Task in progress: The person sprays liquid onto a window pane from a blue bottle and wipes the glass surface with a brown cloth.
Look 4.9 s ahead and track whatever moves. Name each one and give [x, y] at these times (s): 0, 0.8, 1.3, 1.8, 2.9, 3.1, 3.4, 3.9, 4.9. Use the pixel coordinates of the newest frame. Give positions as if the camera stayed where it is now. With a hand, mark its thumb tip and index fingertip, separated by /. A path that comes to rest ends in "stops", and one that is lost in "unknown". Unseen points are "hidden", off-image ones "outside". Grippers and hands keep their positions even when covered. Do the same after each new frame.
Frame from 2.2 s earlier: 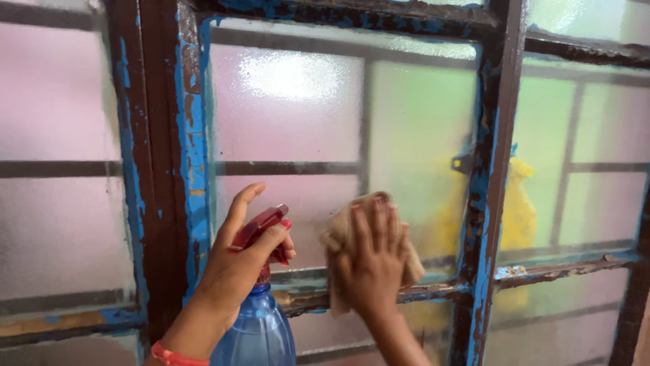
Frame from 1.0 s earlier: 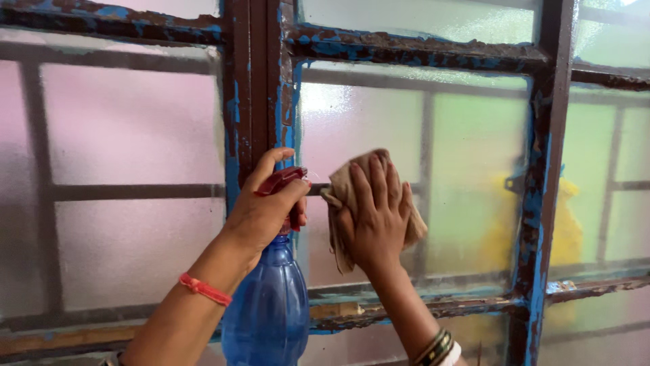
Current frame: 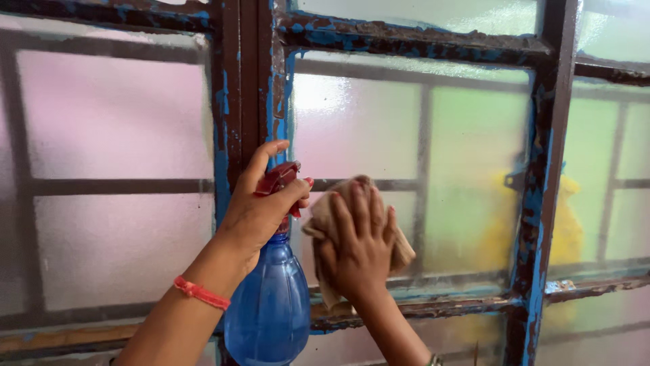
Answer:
blue spray bottle with red trigger: [268, 274] [378, 265] [426, 265] [439, 228] [376, 204] [355, 210] [330, 208] [259, 209] [159, 237]
brown cloth: [355, 238] [435, 242] [500, 198] [513, 172] [456, 134] [436, 145] [415, 123] [370, 120] [259, 169]
left hand: [306, 183]/[292, 146] [416, 184]/[396, 150] [463, 187]/[437, 155] [478, 143]/[435, 110] [408, 107]/[376, 86] [389, 114]/[364, 94] [360, 107]/[332, 86] [293, 102]/[266, 75] [192, 133]/[185, 104]
right hand: [328, 233]/[338, 192] [408, 242]/[421, 201] [477, 189]/[496, 152] [486, 163]/[504, 127] [430, 123]/[453, 85] [408, 137]/[425, 97] [387, 112]/[409, 73] [341, 107]/[359, 66] [229, 160]/[238, 113]

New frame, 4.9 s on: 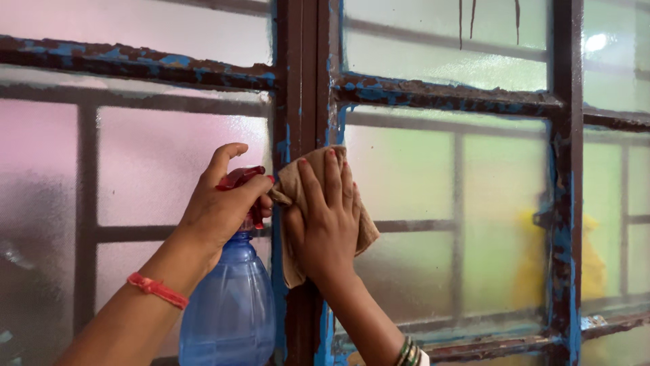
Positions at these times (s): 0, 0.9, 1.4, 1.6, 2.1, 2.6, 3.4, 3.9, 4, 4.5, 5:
blue spray bottle with red trigger: [231, 281] [141, 301] [65, 341] [59, 344] outside outside outside outside outside outside outside
brown cloth: [323, 211] [279, 187] [228, 264] [223, 225] [209, 321] outside outside outside outside outside outside
left hand: [268, 180]/[253, 152] [209, 182]/[196, 151] [161, 215]/[151, 177] [156, 216]/[142, 177] [144, 312]/[126, 260] outside outside outside outside outside outside
right hand: [294, 204]/[305, 161] [240, 181]/[250, 137] [193, 267]/[197, 214] [183, 224]/[190, 174] [174, 322]/[167, 277] outside outside outside outside outside outside

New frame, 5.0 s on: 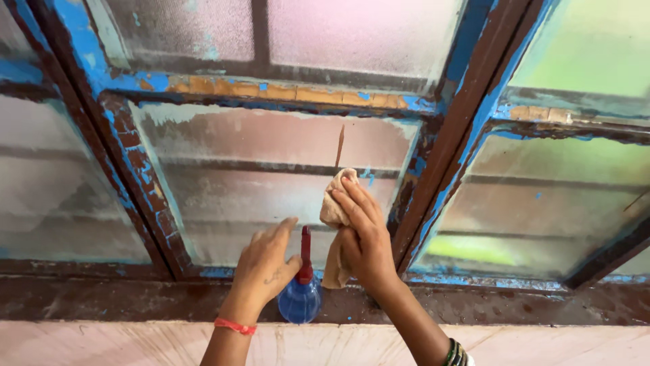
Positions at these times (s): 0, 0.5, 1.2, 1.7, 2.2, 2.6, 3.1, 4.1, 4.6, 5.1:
brown cloth: [344, 222] [379, 189] [600, 103] outside outside outside outside outside outside outside
left hand: [298, 258]/[292, 217] [340, 197]/[338, 168] [563, 91]/[576, 50] unknown
right hand: [351, 227]/[337, 191] [393, 196]/[383, 153] [619, 110]/[647, 40] outside outside outside outside outside outside outside

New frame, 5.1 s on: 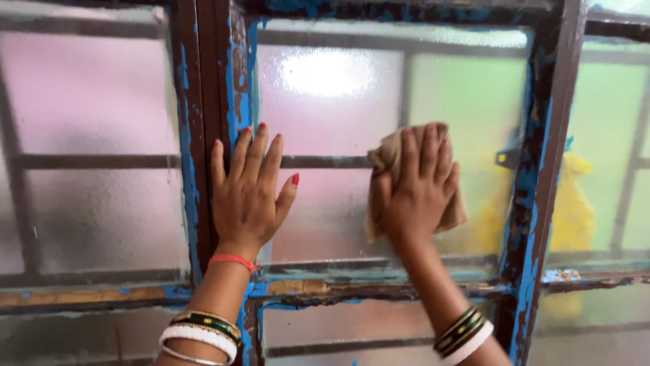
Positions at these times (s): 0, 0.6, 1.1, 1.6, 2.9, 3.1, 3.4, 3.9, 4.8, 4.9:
brown cloth: [416, 180] [431, 156] [346, 180] [355, 159] [428, 169] [448, 149] [389, 139] [364, 101] [324, 109] [339, 115]
left hand: [293, 176]/[277, 137] [287, 177]/[278, 139] [288, 175]/[283, 130] [391, 159]/[365, 109] [465, 172]/[457, 129] [481, 161]/[486, 115] [428, 147]/[425, 100] [396, 116]/[402, 56] [359, 109]/[339, 56] [373, 116]/[359, 63]
right hand: [383, 169]/[406, 130] [399, 146]/[415, 104] [310, 171]/[331, 126] [377, 157]/[371, 120] [493, 144]/[505, 110] [491, 146]/[503, 110] [494, 145]/[503, 111] [440, 80]/[440, 43] [411, 97]/[433, 54] [410, 98]/[432, 55]

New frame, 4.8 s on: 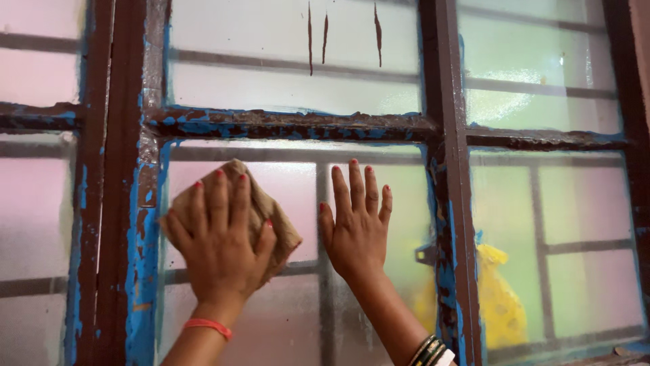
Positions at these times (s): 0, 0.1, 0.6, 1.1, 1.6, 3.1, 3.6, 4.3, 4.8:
brown cloth: [232, 224] [248, 228] [220, 201] [283, 221] [255, 218] [348, 226] [399, 208] [376, 203] [305, 198]
left hand: [270, 221]/[245, 174] [285, 226]/[266, 179] [256, 200]/[239, 150] [315, 232]/[315, 182] [290, 215]/[268, 171] [323, 163]/[314, 141] [308, 217]/[294, 171] [257, 209]/[264, 173] [241, 205]/[233, 166]
right hand: [323, 205]/[339, 168] [322, 206]/[338, 168] [319, 208]/[335, 170] [330, 206]/[334, 173] [333, 209]/[336, 177] [321, 214]/[330, 176] [367, 199]/[379, 164] [341, 194]/[355, 159] [269, 192]/[286, 154]

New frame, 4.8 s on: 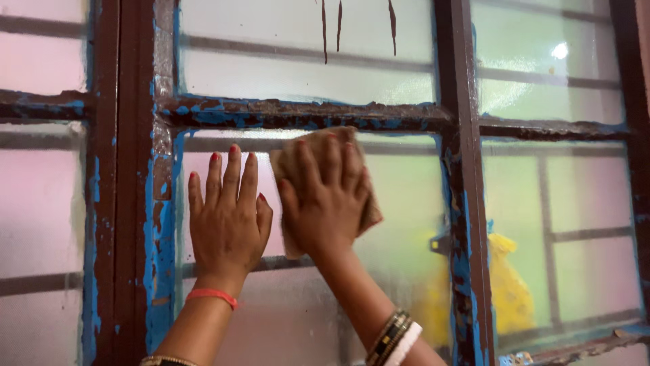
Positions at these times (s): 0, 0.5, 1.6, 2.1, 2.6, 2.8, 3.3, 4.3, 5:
brown cloth: [324, 190] [353, 191] [221, 186] [168, 258] [143, 254] [146, 243] [165, 193] [269, 155] [288, 147]
left hand: [260, 197]/[251, 157] [231, 210]/[239, 169] [140, 202]/[136, 159] [99, 204]/[84, 149] [61, 206]/[56, 149] [72, 206]/[62, 152] [115, 206]/[79, 158] [209, 155]/[195, 103] [240, 150]/[225, 105]
right hand: [287, 184]/[304, 145] [315, 180]/[335, 145] [185, 179]/[198, 139] [117, 257]/[125, 207] [89, 246]/[103, 201] [96, 239]/[108, 190] [128, 193]/[129, 146] [235, 154]/[238, 112] [254, 142]/[263, 98]

